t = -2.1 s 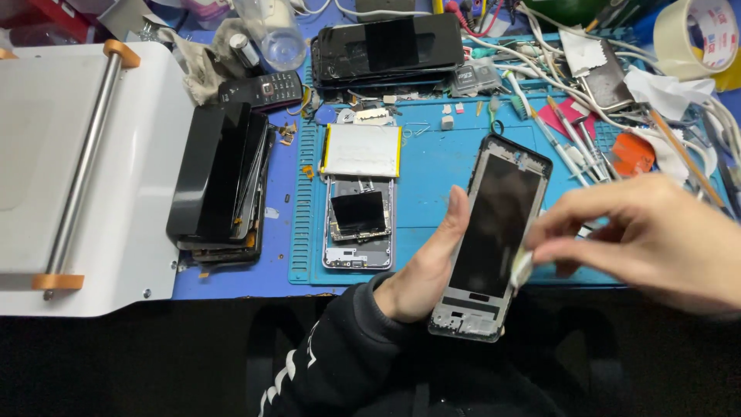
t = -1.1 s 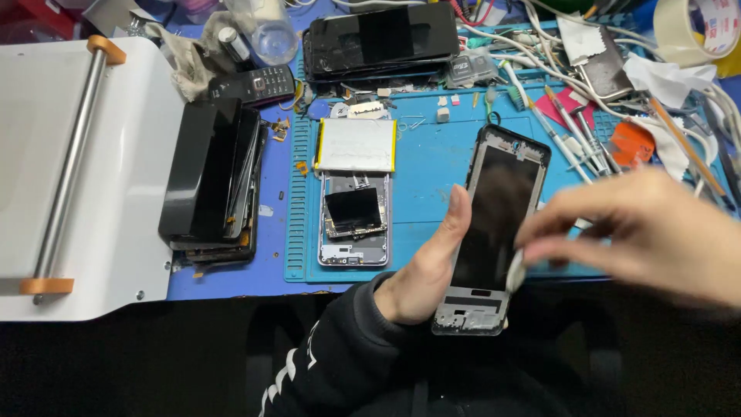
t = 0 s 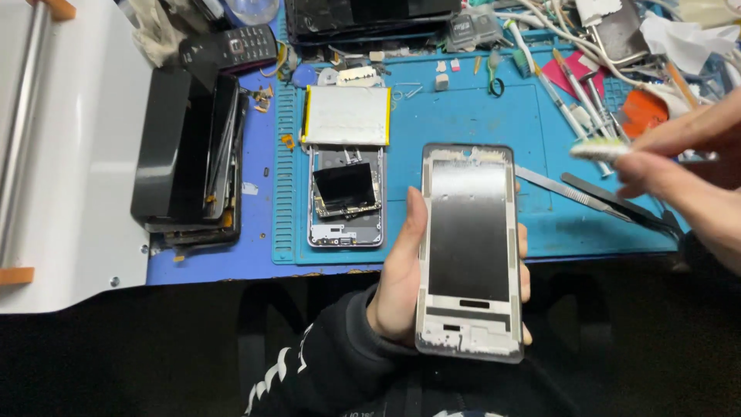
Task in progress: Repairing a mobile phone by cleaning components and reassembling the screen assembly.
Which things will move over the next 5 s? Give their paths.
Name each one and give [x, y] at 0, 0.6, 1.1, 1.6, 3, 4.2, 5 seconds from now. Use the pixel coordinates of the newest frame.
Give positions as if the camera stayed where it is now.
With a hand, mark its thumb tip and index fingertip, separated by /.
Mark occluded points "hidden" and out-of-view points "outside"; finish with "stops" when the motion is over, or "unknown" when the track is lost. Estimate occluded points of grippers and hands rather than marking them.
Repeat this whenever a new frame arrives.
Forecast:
phone mid-frame with black center panel: [469, 251] [479, 328] [483, 334] [487, 335] [484, 333] [477, 307] [480, 299]
short white toothbrush head: [602, 149] [541, 245] [469, 241] [510, 249] [585, 233] [446, 235] [509, 236]
left hand: [403, 188]/[501, 213] [446, 282]/[520, 325] [450, 298]/[515, 334] [454, 304]/[517, 340] [456, 308]/[513, 338] [442, 287]/[507, 316] [445, 275]/[512, 314]
right hand: [636, 161]/[627, 155] [559, 258]/[554, 239] [492, 256]/[480, 232] [533, 256]/[530, 248] [580, 257]/[567, 239] [477, 247]/[467, 229] [534, 249]/[529, 236]

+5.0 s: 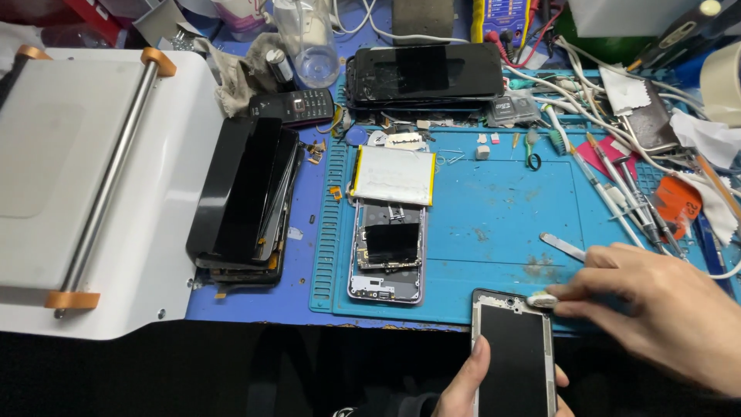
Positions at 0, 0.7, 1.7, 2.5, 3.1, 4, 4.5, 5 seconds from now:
phone mid-frame with black center panel: [513, 365] [510, 358] [511, 357] [527, 338] [493, 242] [476, 239] [486, 230] [481, 228]
short white toothbrush head: [542, 300] [535, 295] [613, 271] [584, 242] stops
flat metal scalpel: [564, 247] [564, 247] [564, 247] hidden hidden [559, 249] [670, 260] [615, 280]
left hand: [477, 337]/[547, 385] [472, 328]/[541, 380] [468, 325]/[547, 375] [466, 289]/[549, 330] [512, 232]/[514, 169] [421, 207]/[503, 190] [434, 206]/[513, 222] [429, 223]/[498, 218]
right hand: [567, 315]/[561, 302] [561, 309]/[553, 296] [625, 295]/[616, 276] [583, 279]/[575, 247] [571, 324]/[556, 261] [589, 283]/[605, 265] [685, 251]/[632, 269] [626, 290]/[636, 267]

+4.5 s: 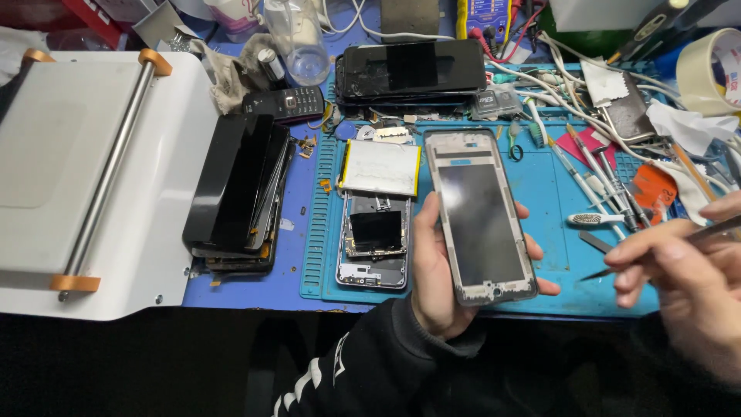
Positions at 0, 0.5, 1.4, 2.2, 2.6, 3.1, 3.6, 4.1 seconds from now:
phone mid-frame with black center panel: [479, 217] [475, 215] [483, 229] stops
flat metal scalpel: [666, 247] [607, 267] [567, 306] [546, 305] [543, 303] [537, 301] [540, 300] [529, 296]
left hand: [429, 193]/[506, 209] [423, 210]/[492, 205] [428, 211]/[501, 221] [429, 217]/[498, 227] stops
right hand: [682, 238]/[628, 256] [618, 277]/[630, 254] [607, 312]/[595, 324] [585, 325]/[573, 317] [580, 324]/[572, 310] [568, 322]/[565, 305] [576, 319]/[565, 320] [559, 303]/[559, 312]

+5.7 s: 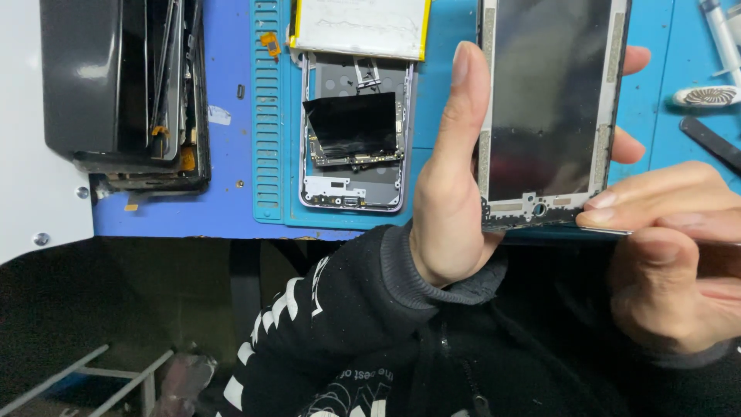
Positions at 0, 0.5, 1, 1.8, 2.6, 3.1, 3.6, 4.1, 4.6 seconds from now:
phone mid-frame with black center panel: [550, 93] [557, 95] [554, 88] [605, 29] [614, 31] [577, 34] [553, 62] [553, 70] [550, 72]
flat metal scalpel: [623, 233] [616, 233] [631, 230] outside outside outside [697, 218] [680, 226] [670, 230]
left hand: [442, 69]/[578, 84] [443, 67]/[579, 82] [446, 62]/[586, 80] outside outside [461, 24]/[619, 53] [448, 46]/[587, 61] [452, 44]/[584, 64] [449, 46]/[582, 68]
right hand: [652, 236]/[649, 227] [652, 242]/[610, 244] [675, 237]/[643, 222] [648, 197]/[683, 207] [664, 219]/[694, 224] [673, 215]/[666, 215] [672, 224]/[643, 214] [647, 219]/[626, 217] [621, 212]/[573, 212]

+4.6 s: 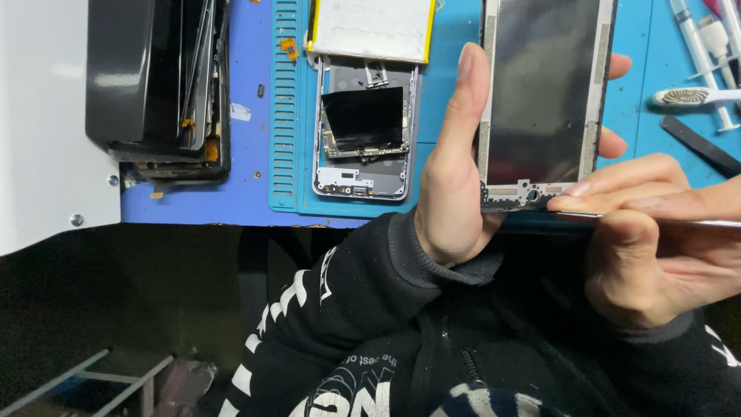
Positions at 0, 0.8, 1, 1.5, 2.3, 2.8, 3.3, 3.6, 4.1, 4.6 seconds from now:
flat metal scalpel: [662, 221] [659, 223] [654, 222] [660, 225] [656, 217] [632, 220] [694, 273] [679, 277] [646, 246] [610, 236]
left hand: [452, 59]/[573, 78] [450, 67]/[571, 81] [451, 69]/[569, 78] [453, 69]/[569, 79] [458, 71]/[568, 82] [456, 63]/[577, 80] [434, 64]/[581, 46] [432, 64]/[579, 54] [445, 61]/[579, 69] [447, 62]/[572, 68]
right hand: [615, 203]/[572, 211] [611, 211]/[570, 210] [603, 213]/[568, 210] [630, 220]/[603, 217] [626, 216]/[589, 216] [655, 233]/[637, 221] [661, 271]/[684, 242] [638, 262]/[653, 259] [616, 260]/[655, 220] [630, 227]/[640, 214]

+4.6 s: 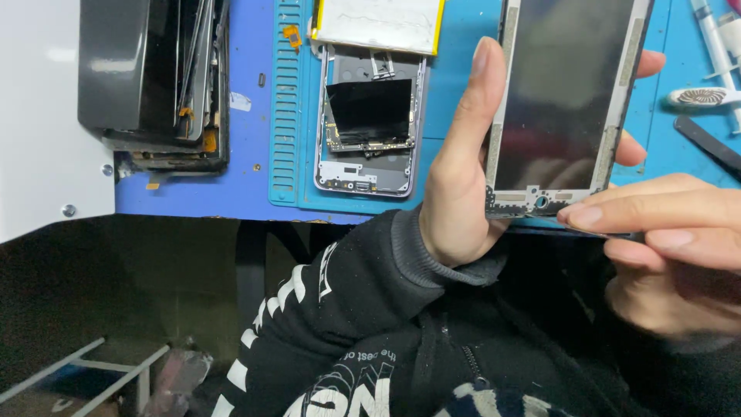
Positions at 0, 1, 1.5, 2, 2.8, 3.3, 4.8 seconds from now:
flat metal scalpel: [625, 236] [615, 247] [610, 246] [613, 241] hidden hidden hidden
left hand: [468, 49]/[598, 60] [473, 52]/[600, 63] [469, 53]/[599, 54] [472, 52]/[596, 61] [467, 56]/[587, 66] stops
right hand: [646, 228]/[657, 215] [636, 251]/[620, 229] [635, 255]/[630, 228] [661, 240]/[620, 221] [665, 269]/[599, 231] [668, 252]/[594, 224] [709, 210]/[639, 192]

